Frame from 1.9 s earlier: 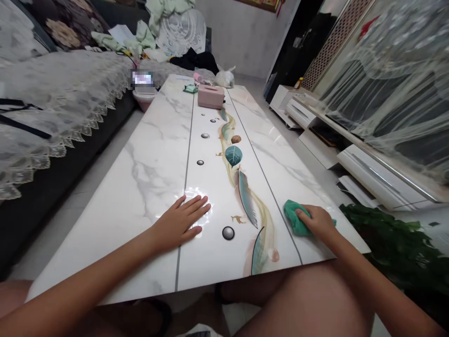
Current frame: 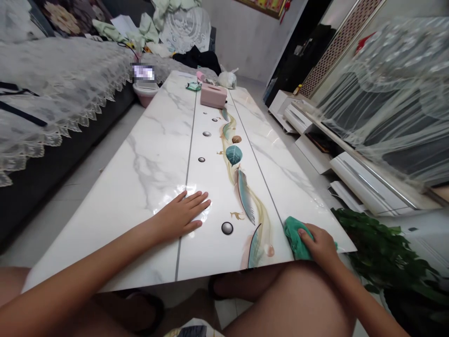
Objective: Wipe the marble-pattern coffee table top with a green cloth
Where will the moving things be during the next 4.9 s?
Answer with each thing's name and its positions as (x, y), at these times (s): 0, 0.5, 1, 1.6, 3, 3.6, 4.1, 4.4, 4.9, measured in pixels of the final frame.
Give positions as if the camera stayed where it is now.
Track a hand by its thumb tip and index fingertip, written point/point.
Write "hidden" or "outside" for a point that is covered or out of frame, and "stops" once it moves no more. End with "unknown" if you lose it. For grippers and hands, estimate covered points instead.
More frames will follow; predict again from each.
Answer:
green cleaning cloth: (298, 238) (299, 238) (299, 238) (299, 238) (292, 216) (274, 163) (311, 223) (305, 212) (284, 170)
left hand: (200, 219)/(210, 203) (200, 220)/(209, 204) (196, 220)/(208, 205) (188, 222)/(202, 209) (195, 227)/(209, 210) (200, 231)/(215, 213) stops
right hand: (298, 227)/(295, 231) (297, 227)/(294, 231) (297, 227)/(294, 230) (298, 227)/(295, 231) (288, 199)/(287, 203) (272, 154)/(273, 159) (310, 215)/(309, 221) (302, 199)/(301, 203) (284, 157)/(287, 162)

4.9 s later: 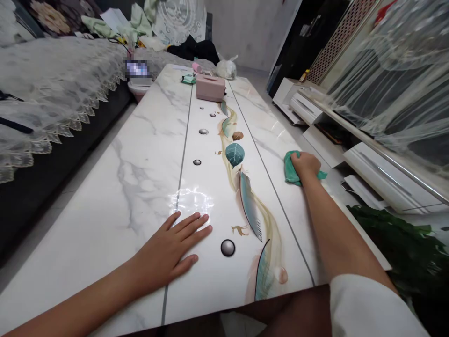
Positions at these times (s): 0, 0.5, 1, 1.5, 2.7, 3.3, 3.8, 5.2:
green cleaning cloth: (295, 168) (301, 166) (363, 230) (366, 258) (188, 158) (246, 156) (296, 175) (308, 192)
right hand: (294, 154)/(297, 159) (304, 153)/(307, 159) (366, 218)/(362, 223) (366, 242)/(360, 247) (171, 144)/(181, 147) (243, 145)/(248, 149) (293, 161)/(297, 167) (304, 180)/(308, 183)

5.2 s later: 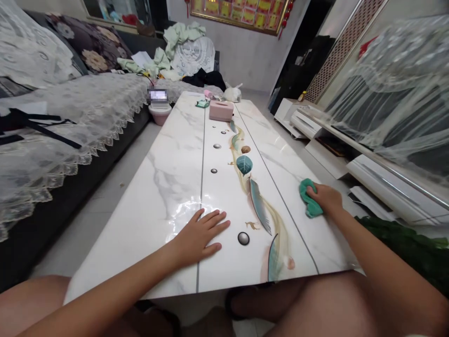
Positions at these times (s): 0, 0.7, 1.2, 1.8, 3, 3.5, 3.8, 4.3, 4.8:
green cleaning cloth: (311, 198) (310, 197) (310, 197) (310, 197) (310, 196) (310, 197) (310, 197) (310, 196) (264, 185)
right hand: (306, 187)/(310, 190) (307, 187)/(310, 190) (307, 186)/(310, 190) (307, 187)/(310, 191) (307, 186)/(311, 192) (307, 186)/(311, 191) (307, 186)/(311, 191) (308, 186)/(311, 189) (266, 171)/(268, 177)

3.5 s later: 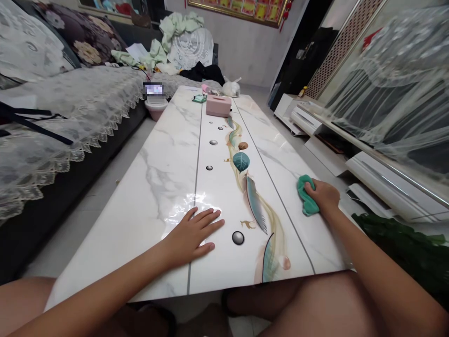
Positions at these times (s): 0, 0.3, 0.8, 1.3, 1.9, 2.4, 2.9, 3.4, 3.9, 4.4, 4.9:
green cleaning cloth: (307, 195) (307, 194) (308, 193) (261, 182) (185, 181) (191, 183) (297, 196) (267, 199) (116, 236) (224, 193) (292, 199)
left hand: (213, 242)/(224, 223) (213, 242)/(224, 222) (213, 242)/(224, 223) (213, 242)/(224, 222) (216, 246)/(224, 225) (214, 244)/(225, 223) (213, 243)/(224, 222) (213, 243)/(225, 222) (215, 241)/(226, 224) (217, 245)/(224, 222) (222, 281)/(218, 256)
right hand: (305, 184)/(309, 189) (305, 184)/(309, 189) (306, 183)/(309, 187) (263, 168)/(265, 174) (173, 168)/(181, 169) (176, 176)/(184, 175) (292, 186)/(293, 190) (262, 184)/(265, 190) (75, 248)/(100, 235) (217, 186)/(223, 186) (289, 188)/(292, 192)

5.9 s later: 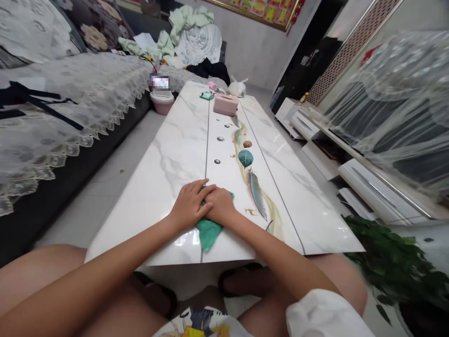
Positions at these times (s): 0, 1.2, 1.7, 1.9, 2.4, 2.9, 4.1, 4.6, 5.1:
green cleaning cloth: (209, 225) (175, 194) (171, 198) (122, 228) (309, 211) (147, 242) (206, 197) (288, 185) (156, 186)
right hand: (206, 201)/(209, 197) (168, 187)/(177, 190) (153, 183)/(161, 183) (102, 210)/(112, 213) (307, 188)/(300, 194) (119, 251)/(135, 237) (202, 185)/(205, 181) (283, 171)/(281, 174) (143, 193)/(147, 186)

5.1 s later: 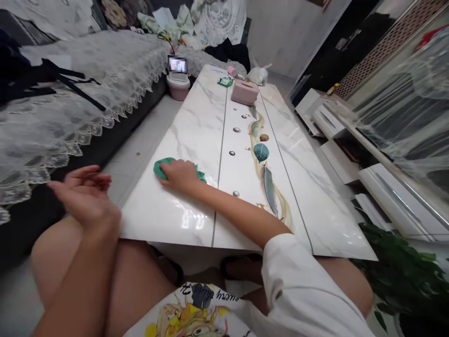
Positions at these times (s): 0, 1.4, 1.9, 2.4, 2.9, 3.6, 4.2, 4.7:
green cleaning cloth: (172, 170) (196, 155) (335, 199) (204, 148) (211, 146) (302, 176) (184, 163) (284, 176)
left hand: (51, 186)/(95, 171) (29, 188)/(63, 175) (149, 175)/(153, 176) (170, 186)/(162, 177) (176, 189)/(179, 182) (195, 204)/(200, 202) (196, 205)/(201, 204) (149, 185)/(159, 187)
right hand: (161, 176)/(164, 170) (190, 145)/(194, 143) (344, 179)/(350, 182) (196, 137)/(200, 137) (206, 134)/(209, 134) (298, 164)/(303, 163) (173, 157)/(177, 154) (283, 165)/(286, 167)

